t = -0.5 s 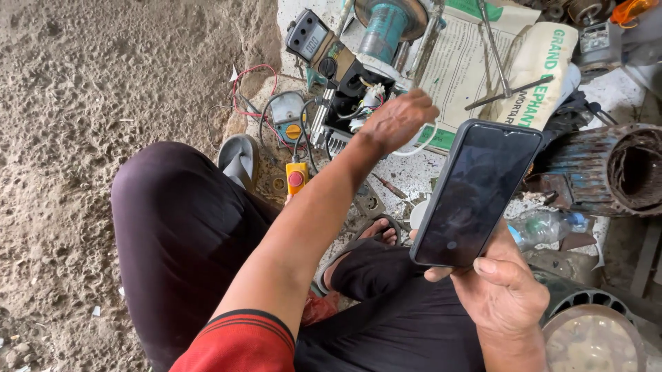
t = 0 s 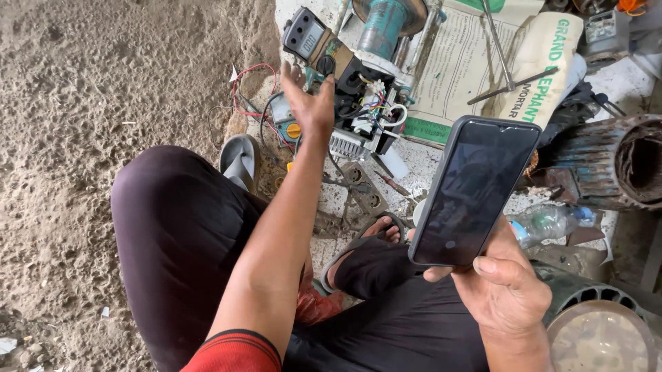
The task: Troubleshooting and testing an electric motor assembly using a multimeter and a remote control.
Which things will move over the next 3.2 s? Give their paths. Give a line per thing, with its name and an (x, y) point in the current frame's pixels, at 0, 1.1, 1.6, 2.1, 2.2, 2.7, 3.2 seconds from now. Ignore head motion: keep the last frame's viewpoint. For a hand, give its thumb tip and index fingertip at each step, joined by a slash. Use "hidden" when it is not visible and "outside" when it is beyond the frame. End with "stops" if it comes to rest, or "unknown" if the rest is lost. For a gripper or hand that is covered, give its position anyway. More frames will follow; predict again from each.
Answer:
black smartphone: (475, 192) (436, 197) (440, 194) (433, 194) (429, 194) (397, 203) (399, 204)
left hand: (329, 81)/(285, 65) (329, 65)/(293, 48) (330, 62)/(303, 44) stops
right hand: (481, 268)/(451, 204) (448, 268)/(422, 202) (451, 268)/(425, 197) (446, 265)/(419, 202) (442, 265)/(416, 202) (407, 260)/(397, 208) (405, 254)/(399, 209)

